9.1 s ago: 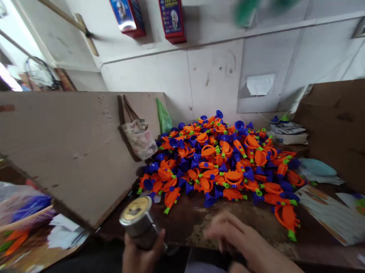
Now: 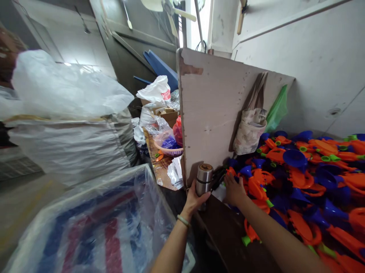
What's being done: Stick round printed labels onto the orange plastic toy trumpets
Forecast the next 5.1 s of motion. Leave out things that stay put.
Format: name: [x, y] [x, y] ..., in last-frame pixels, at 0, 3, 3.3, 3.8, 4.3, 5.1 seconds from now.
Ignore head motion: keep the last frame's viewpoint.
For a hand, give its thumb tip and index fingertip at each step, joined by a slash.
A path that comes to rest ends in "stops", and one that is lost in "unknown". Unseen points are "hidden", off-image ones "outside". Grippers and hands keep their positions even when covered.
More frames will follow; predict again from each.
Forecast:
steel thermos flask: [204, 184] hidden hidden hidden hidden [227, 196]

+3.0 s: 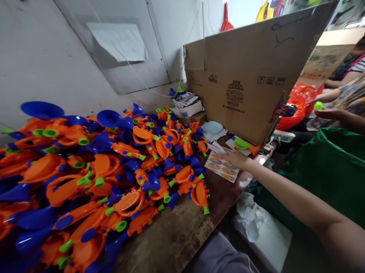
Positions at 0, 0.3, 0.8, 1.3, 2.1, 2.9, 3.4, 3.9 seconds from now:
sticker sheet with two oval labels: [222, 165] [222, 159] [223, 147] [187, 207] [149, 249] [141, 271] outside outside
stack of sticker sheets: [224, 168] [223, 162] [224, 149] [193, 208] [150, 261] outside outside [160, 271]
oval orange printed label: hidden hidden hidden [161, 199] hidden [121, 260] outside outside
oval colourful picture label: hidden hidden hidden [174, 207] hidden outside outside outside
right hand: [227, 162]/[215, 156] [219, 177]/[218, 169] [231, 154]/[227, 154] [217, 205]/[207, 210] [175, 227]/[171, 214] [153, 231]/[159, 216] outside/[128, 266] [164, 241]/[166, 219]

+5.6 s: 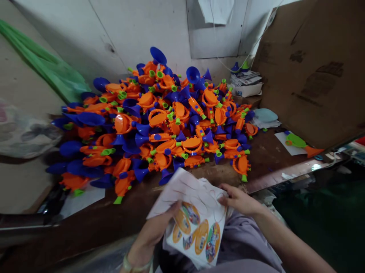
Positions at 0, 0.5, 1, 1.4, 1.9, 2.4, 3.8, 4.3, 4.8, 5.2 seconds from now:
sticker sheet with two oval labels: hidden [158, 198] [170, 194] [162, 236] [165, 213] [159, 231] [166, 215] [147, 194] stops
sticker sheet with four oval labels: [202, 234] [216, 180] [212, 183] stops
stack of sticker sheets: [198, 237] [217, 183] [214, 185] [214, 185] [214, 185] [214, 185] [214, 185] [214, 185] [214, 185] hidden
orange toy trumpet with blue bell: [192, 145] [192, 145] [192, 145] [192, 145] [192, 145] [192, 145] [192, 145] [194, 152] [181, 176] [170, 195]
oval orange printed label: hidden [177, 207] [196, 202] [190, 216] [187, 218] [182, 219] hidden hidden hidden [171, 202]
oval colourful picture label: hidden [177, 195] [194, 188] [182, 212] [188, 195] [195, 180] [228, 117] [235, 95] [169, 178] [191, 151]
right hand: [219, 202]/[220, 196] [231, 180]/[236, 173] [197, 192]/[197, 180] [192, 202]/[177, 198] [190, 215]/[176, 219] [192, 206]/[188, 183] [213, 141]/[230, 117] [211, 135]/[236, 104] [162, 224]/[158, 188] [181, 186]/[199, 148]

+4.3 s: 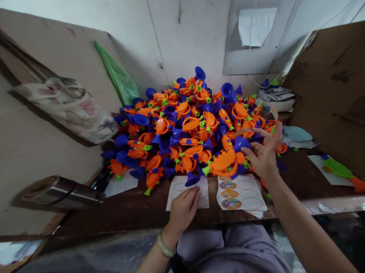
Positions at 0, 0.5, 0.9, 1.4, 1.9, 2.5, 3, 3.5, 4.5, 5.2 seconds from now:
orange toy trumpet with blue bell: [225, 161] [211, 181] [197, 200] [198, 202] [200, 203] [201, 202] [200, 200] [201, 199] [203, 199] [201, 205]
oval colourful picture label: [274, 113] [217, 191] [224, 163] [225, 162] [229, 165] [229, 166] [233, 171] [228, 167] [211, 204] [203, 211]
right hand: [242, 147]/[274, 121] [205, 220]/[215, 186] [216, 190]/[234, 158] [213, 193]/[234, 161] [217, 193]/[238, 162] [216, 193]/[238, 162] [217, 190]/[237, 168] [215, 187]/[234, 165] [218, 188]/[216, 189] [208, 194]/[209, 194]

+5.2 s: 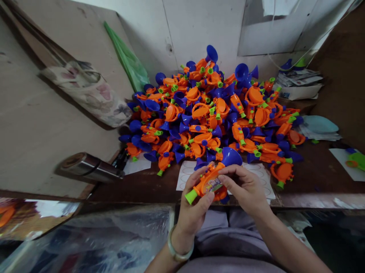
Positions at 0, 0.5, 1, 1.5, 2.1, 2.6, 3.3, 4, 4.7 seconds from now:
sticker sheet with four oval labels: [251, 180] [251, 180] [251, 180] [251, 180] [248, 178] [232, 163] [233, 198] [234, 199] [230, 192]
orange toy trumpet with blue bell: [211, 182] [214, 178] [215, 177] [141, 189] [156, 184] stops
oval colourful picture label: [214, 185] [216, 181] [216, 179] [143, 186] [153, 183] stops
left hand: [213, 193]/[205, 170] [213, 191]/[204, 172] [213, 192]/[204, 174] [142, 192]/[129, 188] [214, 185]/[221, 192] [216, 176]/[209, 171] [221, 179]/[221, 172] [225, 184]/[220, 173] [216, 177]/[214, 167]
right hand: [217, 176]/[217, 177] [220, 174]/[216, 175] [221, 169]/[229, 151] [244, 194]/[237, 183] [253, 191]/[242, 190] [254, 194]/[249, 175] [231, 181]/[227, 172] [233, 186]/[221, 185] [235, 193]/[232, 185]

